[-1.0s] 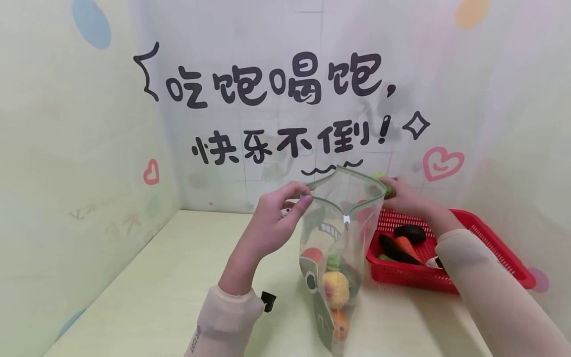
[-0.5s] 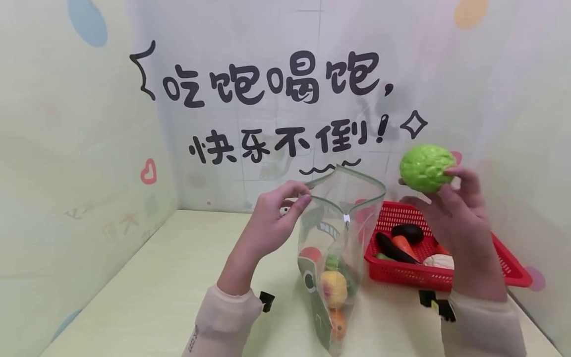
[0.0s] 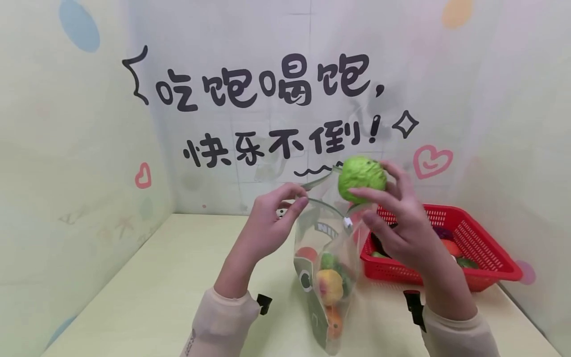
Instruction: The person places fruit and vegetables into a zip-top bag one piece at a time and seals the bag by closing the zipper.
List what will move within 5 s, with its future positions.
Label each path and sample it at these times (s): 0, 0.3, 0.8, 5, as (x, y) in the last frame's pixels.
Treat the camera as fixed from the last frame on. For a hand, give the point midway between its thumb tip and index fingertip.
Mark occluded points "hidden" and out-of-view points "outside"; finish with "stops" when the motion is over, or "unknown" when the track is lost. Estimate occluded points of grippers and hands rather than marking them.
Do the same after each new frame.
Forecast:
light green cabbage: (361, 179) (344, 180) (328, 258) (328, 258)
right hand: (347, 202) (336, 209) (348, 210) unknown

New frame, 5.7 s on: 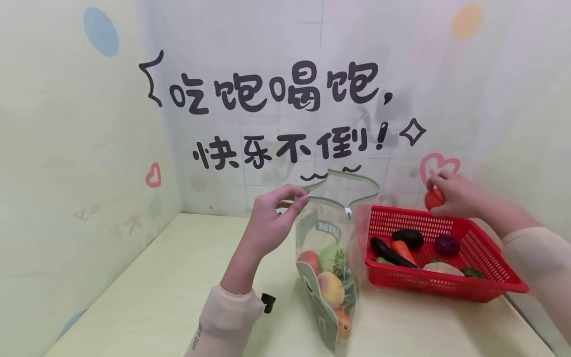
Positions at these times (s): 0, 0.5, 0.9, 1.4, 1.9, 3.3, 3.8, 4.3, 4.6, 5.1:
red tomato: (435, 200) (387, 148) (337, 193) (337, 268) stops
white cauliflower: (443, 270) (443, 270) (443, 270) (443, 270) (443, 270) hidden (453, 263) (445, 231) (426, 194) (389, 152)
left hand: (300, 200) (301, 200) (307, 203) stops
right hand: (419, 204) (375, 156) (331, 191) (332, 196) (369, 177) unknown

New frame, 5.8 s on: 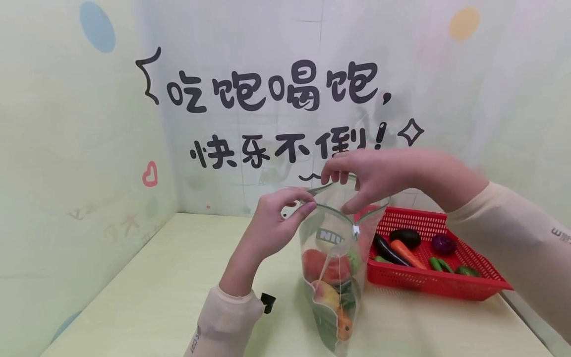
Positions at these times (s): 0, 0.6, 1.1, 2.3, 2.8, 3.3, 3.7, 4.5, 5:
white cauliflower: (351, 213) (317, 267) stops
long green pepper: (382, 259) (382, 259) (382, 259) (382, 259) (383, 255) (400, 250) (416, 216) (381, 173) (340, 246)
right hand: (327, 197) (347, 176) (372, 208) unknown

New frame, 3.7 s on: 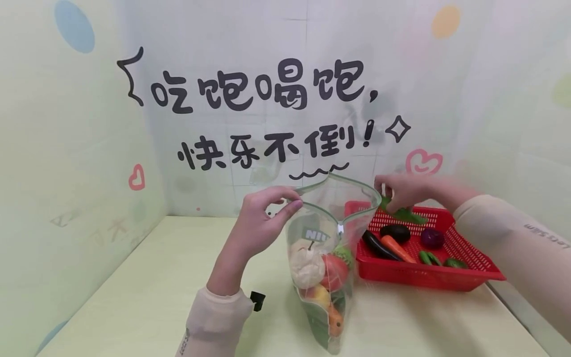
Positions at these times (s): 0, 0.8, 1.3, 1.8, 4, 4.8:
long green pepper: (401, 213) (364, 172) (341, 256) stops
round dark green vegetable: (456, 265) (456, 265) (456, 265) (456, 265) (456, 265) (443, 240)
right hand: (374, 205) (352, 165) (332, 200) (356, 179) unknown

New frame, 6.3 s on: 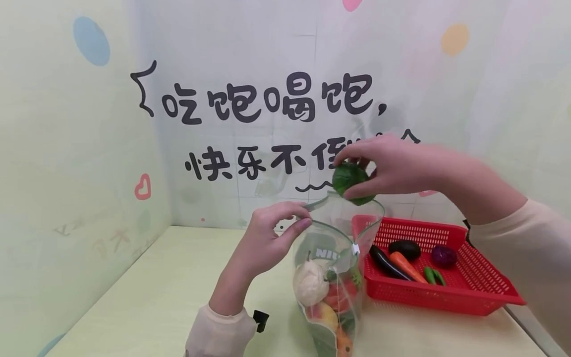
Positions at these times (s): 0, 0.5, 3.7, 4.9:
round dark green vegetable: (353, 183) (335, 256) stops
black avocado: (404, 250) (404, 250) (417, 237) (374, 203)
right hand: (336, 187) (328, 214) (395, 225) (371, 204)

